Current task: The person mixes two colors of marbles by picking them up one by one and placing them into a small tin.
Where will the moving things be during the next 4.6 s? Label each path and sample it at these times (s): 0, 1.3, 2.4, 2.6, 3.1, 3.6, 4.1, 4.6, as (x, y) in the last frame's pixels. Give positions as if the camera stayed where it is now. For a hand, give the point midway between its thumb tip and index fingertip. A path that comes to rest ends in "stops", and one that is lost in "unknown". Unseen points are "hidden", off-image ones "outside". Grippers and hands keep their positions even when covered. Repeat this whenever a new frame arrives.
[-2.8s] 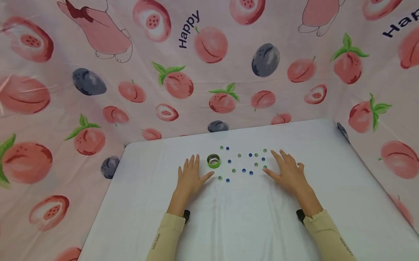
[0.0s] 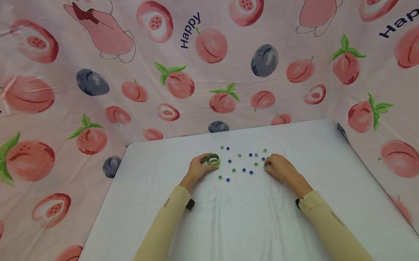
green marble: (266, 166) (256, 160) (234, 156) (232, 156) (223, 157) (218, 158) (217, 160) hidden
right hand: (257, 168) (247, 161) (226, 156) (224, 155) (215, 156) (210, 159) (210, 159) (213, 157)

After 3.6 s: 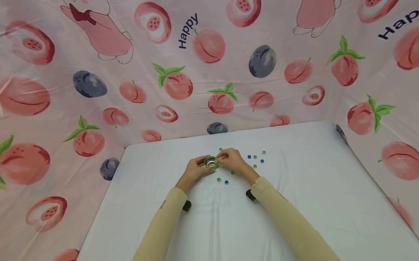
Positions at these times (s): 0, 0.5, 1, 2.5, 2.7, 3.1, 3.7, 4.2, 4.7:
green marble: (264, 152) (264, 152) (264, 152) (264, 152) (264, 152) (264, 153) (264, 152) (258, 149) (246, 150)
right hand: (209, 160) (209, 160) (212, 158) (256, 149) (257, 151) (256, 153) (256, 152) (250, 149) (238, 150)

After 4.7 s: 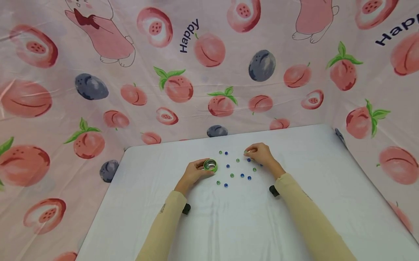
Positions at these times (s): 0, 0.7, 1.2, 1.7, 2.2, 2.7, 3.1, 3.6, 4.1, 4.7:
green marble: (246, 153) (226, 158) (217, 162) (215, 164) hidden hidden hidden hidden hidden hidden
right hand: (238, 153) (219, 158) (209, 162) (208, 164) (212, 162) (228, 157) (241, 156) (250, 158) (254, 163) (253, 164)

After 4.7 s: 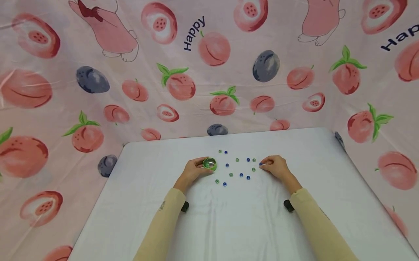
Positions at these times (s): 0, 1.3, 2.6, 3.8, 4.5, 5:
blue marble: (261, 164) (234, 158) (214, 163) hidden hidden hidden
right hand: (253, 164) (227, 159) (207, 164) (239, 159) (247, 160) (246, 160)

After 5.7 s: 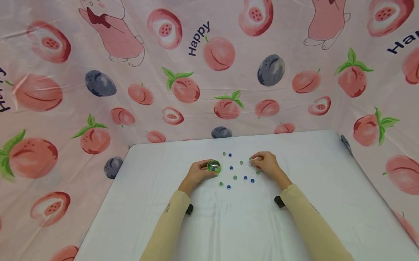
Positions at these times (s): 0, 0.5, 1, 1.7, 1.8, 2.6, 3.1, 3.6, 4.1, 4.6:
green marble: (251, 160) (235, 161) (221, 165) (219, 167) hidden hidden hidden hidden hidden hidden
green marble: (258, 173) (258, 173) (258, 173) (258, 173) (258, 173) (258, 173) (258, 173) (258, 173) (255, 171) (238, 164)
right hand: (243, 160) (228, 161) (214, 164) (213, 165) (215, 165) (242, 166) (248, 170) (250, 174) (246, 171) (231, 165)

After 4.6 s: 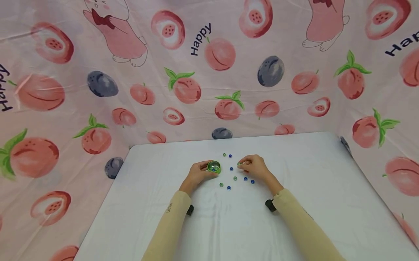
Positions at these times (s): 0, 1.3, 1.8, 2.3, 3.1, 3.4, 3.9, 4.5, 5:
green marble: (239, 165) (218, 167) hidden hidden hidden hidden hidden hidden hidden
blue marble: (253, 181) (253, 181) (253, 181) (253, 181) (253, 181) (253, 181) (249, 173) (231, 162) (218, 164)
right hand: (231, 165) (211, 167) (225, 165) (237, 171) (245, 181) (245, 181) (241, 174) (223, 163) (211, 165)

